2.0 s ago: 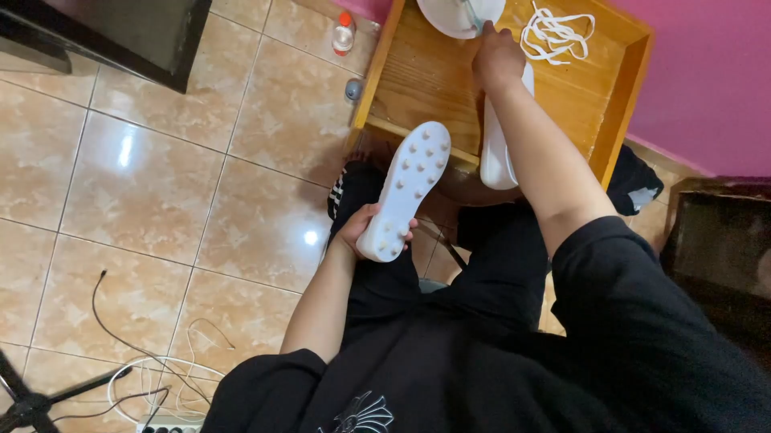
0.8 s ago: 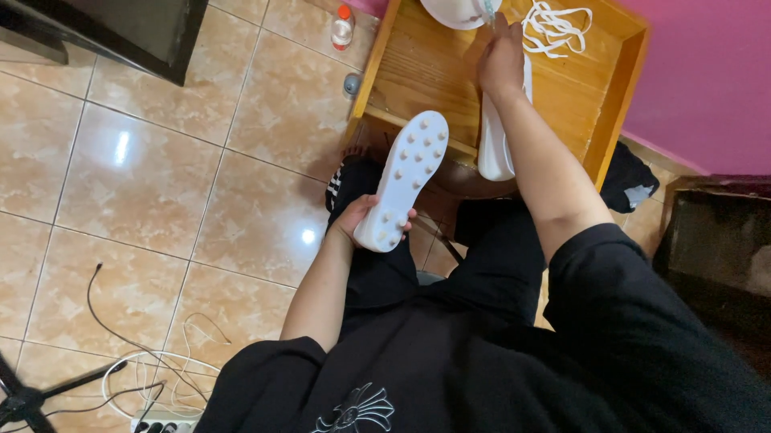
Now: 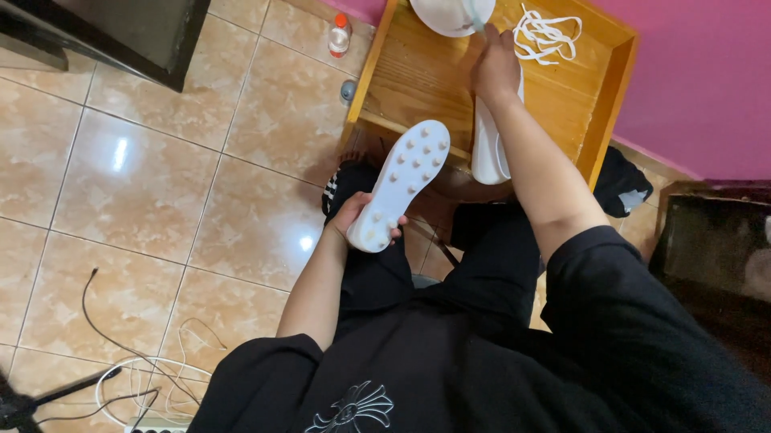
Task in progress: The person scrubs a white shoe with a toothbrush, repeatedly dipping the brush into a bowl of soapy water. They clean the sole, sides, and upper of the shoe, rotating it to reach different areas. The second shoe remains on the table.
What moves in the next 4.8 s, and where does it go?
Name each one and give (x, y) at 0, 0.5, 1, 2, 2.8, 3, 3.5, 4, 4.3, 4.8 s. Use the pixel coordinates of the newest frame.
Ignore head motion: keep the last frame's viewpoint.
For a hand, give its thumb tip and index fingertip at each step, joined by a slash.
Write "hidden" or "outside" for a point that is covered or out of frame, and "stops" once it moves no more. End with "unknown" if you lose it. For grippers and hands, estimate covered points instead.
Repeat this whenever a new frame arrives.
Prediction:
white cleated shoe: (400, 185) (399, 187) (399, 186) (408, 185) (411, 184) (412, 181) (429, 193) (429, 215) (452, 235) (461, 231)
teal toothbrush: (477, 22) (478, 23) (472, 26) (475, 7) (488, 17) (486, 10) (524, 68) (489, 251) (468, 287) (462, 291)
left hand: (371, 196)/(407, 204) (373, 194)/(407, 204) (374, 192)/(407, 202) (383, 189)/(415, 199) (387, 190)/(418, 198) (385, 189)/(419, 202) (414, 237)/(411, 176) (396, 228)/(412, 193) (405, 268)/(432, 206) (406, 262)/(438, 205)
right hand: (487, 60)/(486, 26) (487, 60)/(488, 28) (483, 71)/(482, 37) (487, 60)/(485, 24) (494, 61)/(496, 18) (493, 53)/(496, 17) (529, 79)/(511, 71) (488, 282)/(493, 254) (487, 317)/(475, 302) (487, 317)/(470, 302)

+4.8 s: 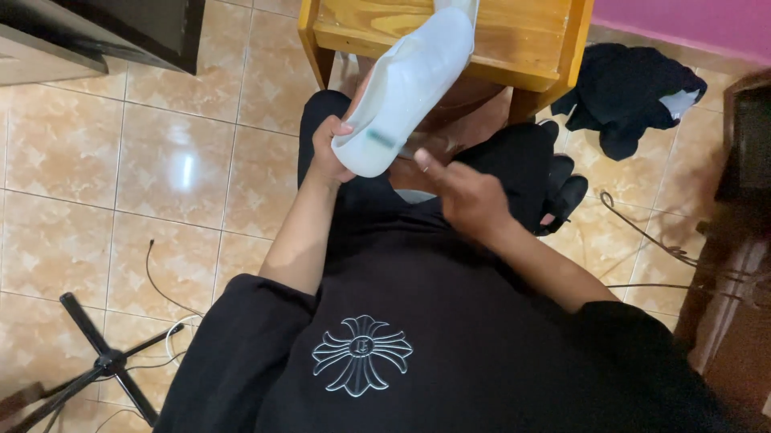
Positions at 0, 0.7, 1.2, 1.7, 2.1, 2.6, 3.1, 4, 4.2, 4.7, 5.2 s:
white cleated shoe: (402, 93) (401, 87) (404, 81) (405, 78) (397, 82) (405, 87) (392, 86) (390, 70) (394, 72) (404, 79) (397, 99)
teal toothbrush: (410, 153) (399, 152) (425, 137) (446, 117) (427, 137) (443, 106) (425, 132) (471, 50) (433, 101) (426, 129) (464, 114)
left hand: (346, 127)/(378, 73) (353, 103)/(388, 76) (350, 110)/(393, 95) (354, 102)/(386, 101) (354, 102)/(382, 99) (356, 113)/(389, 91) (344, 139)/(354, 61) (344, 133)/(340, 53) (346, 141)/(336, 53) (353, 147)/(347, 55) (344, 160)/(366, 77)
right hand: (444, 181)/(418, 161) (436, 181)/(407, 159) (453, 165)/(429, 143) (466, 148)/(449, 121) (456, 162)/(431, 141) (465, 137)/(450, 108) (466, 157)/(437, 137) (501, 93)/(483, 55) (474, 133)/(444, 101) (470, 142)/(437, 129) (515, 126)/(481, 117)

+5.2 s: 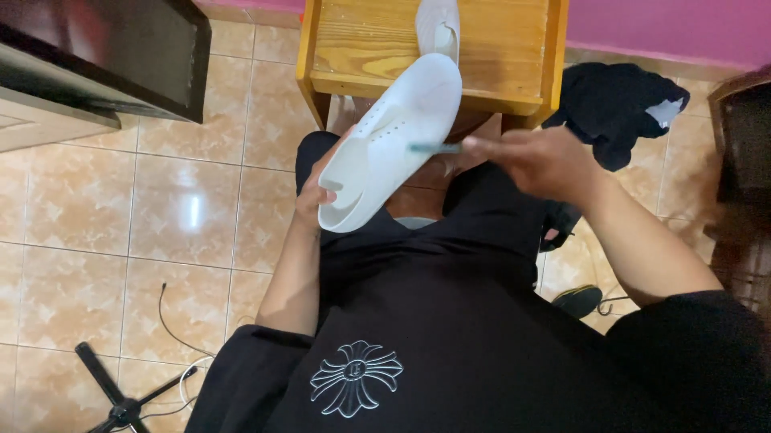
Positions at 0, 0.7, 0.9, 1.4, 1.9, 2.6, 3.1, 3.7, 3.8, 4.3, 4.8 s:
white cleated shoe: (390, 142) (383, 150) (384, 146) (399, 136) (404, 136) (412, 133) (415, 126) (360, 115) (354, 130) (359, 127) (348, 133)
teal toothbrush: (454, 149) (465, 141) (456, 143) (459, 122) (507, 57) (503, 62) (478, 91) (487, 21) (455, 11) outside outside
left hand: (344, 201)/(360, 124) (357, 200)/(370, 124) (355, 205)/(367, 128) (351, 206)/(359, 130) (357, 205)/(360, 139) (374, 217)/(372, 143) (381, 214)/(387, 144) (357, 174)/(334, 133) (352, 180)/(332, 144) (339, 171)/(341, 138) (317, 168)/(350, 149)
right hand: (503, 156)/(470, 151) (494, 155)/(474, 137) (493, 157)/(467, 141) (505, 149)/(477, 134) (529, 102)/(523, 61) (524, 111)/(518, 71) (512, 131)/(494, 96) (486, 57)/(493, 41) (461, 38)/(465, 29) outside outside

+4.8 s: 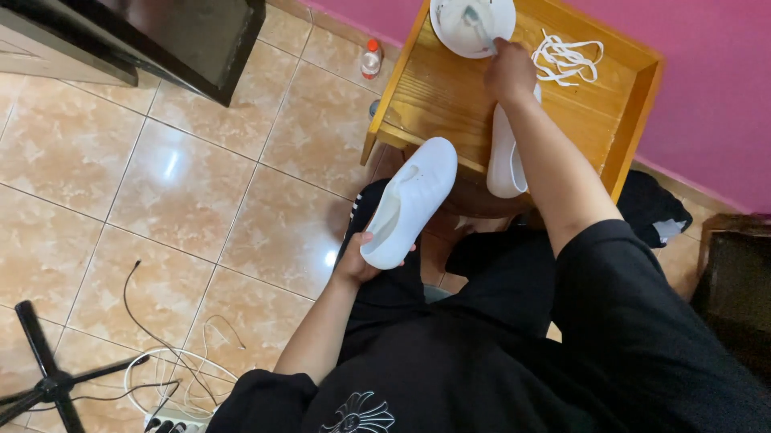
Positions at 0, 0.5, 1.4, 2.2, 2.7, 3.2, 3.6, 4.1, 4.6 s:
white cleated shoe: (410, 203) (400, 183) (428, 182) (478, 206) (480, 218) (492, 215) (485, 210) (492, 214) (487, 220)
teal toothbrush: (485, 35) (502, 31) (514, 129) (508, 266) (529, 252) (538, 229) (489, 260) (515, 241) (525, 234)
left hand: (372, 234)/(403, 214) (395, 246)/(373, 187) (420, 264)/(407, 207) (444, 287)/(430, 238) (446, 294)/(422, 243) (449, 287)/(437, 267) (445, 268)/(434, 263) (450, 284)/(416, 275) (446, 287)/(409, 275)
right hand: (501, 62)/(494, 55) (505, 57)/(501, 41) (523, 178)/(526, 145) (551, 286)/(533, 280) (569, 278)/(554, 271) (574, 265)/(560, 253) (525, 289)/(505, 276) (544, 272)/(531, 259) (548, 267)/(536, 253)

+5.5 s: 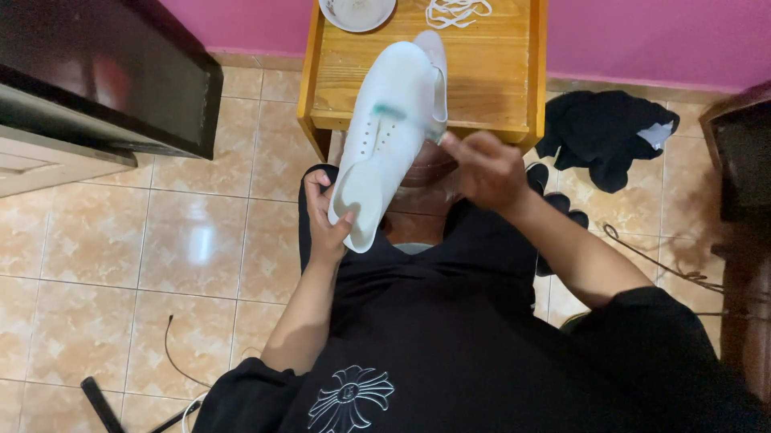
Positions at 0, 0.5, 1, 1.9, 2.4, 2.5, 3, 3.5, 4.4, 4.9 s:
white cleated shoe: (382, 144) (383, 144) (387, 137) (369, 132) (371, 128) (372, 126) (386, 136) (381, 168) (352, 166) (354, 167)
teal toothbrush: (424, 127) (450, 87) (454, 74) (441, 83) (411, 121) (407, 129) (484, 61) (403, 111) (377, 190) (396, 172)
left hand: (350, 214)/(324, 188) (355, 214)/(329, 188) (368, 213)/(331, 159) (348, 189)/(335, 170) (351, 184)/(339, 166) (350, 185)/(339, 166) (367, 200)/(346, 175) (393, 210)/(347, 131) (372, 154)/(348, 144) (370, 159)/(350, 150)
right hand: (461, 151)/(442, 141) (482, 125)/(466, 105) (484, 120)/(470, 93) (481, 127)/(460, 105) (451, 155)/(431, 139) (454, 159)/(432, 145) (467, 108)/(473, 68) (397, 162)/(411, 156) (412, 212)/(388, 196) (422, 200)/(409, 176)

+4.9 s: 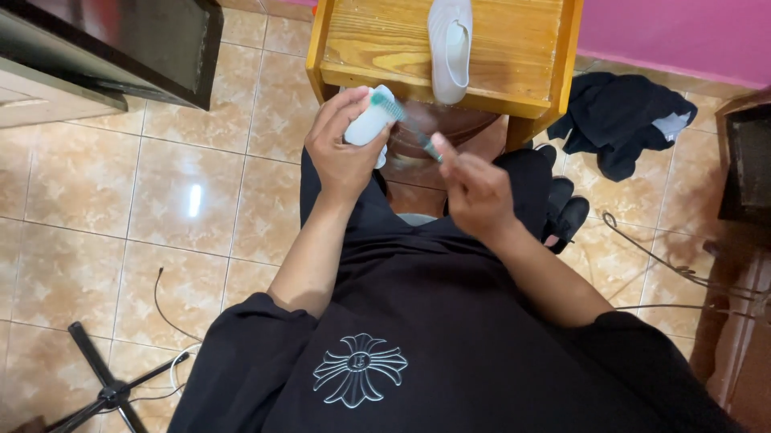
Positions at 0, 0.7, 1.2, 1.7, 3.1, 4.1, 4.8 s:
white cleated shoe: (372, 123) (380, 125) (380, 129) (379, 131) (381, 134) (384, 143) (388, 145)
teal toothbrush: (417, 132) (417, 142) (432, 134) (433, 128) (422, 117) (397, 153) (407, 131)
left hand: (391, 115)/(370, 102) (399, 125)/(380, 114) (398, 129)/(374, 109) (388, 132)/(361, 113) (337, 114)/(327, 88) (311, 117)/(327, 90) (320, 112)/(344, 90)
right hand: (441, 165)/(431, 138) (447, 173)/(435, 148) (454, 170)/(446, 140) (454, 170)/(447, 141) (451, 151)/(434, 137) (433, 166)/(437, 187) (441, 146)/(455, 167)

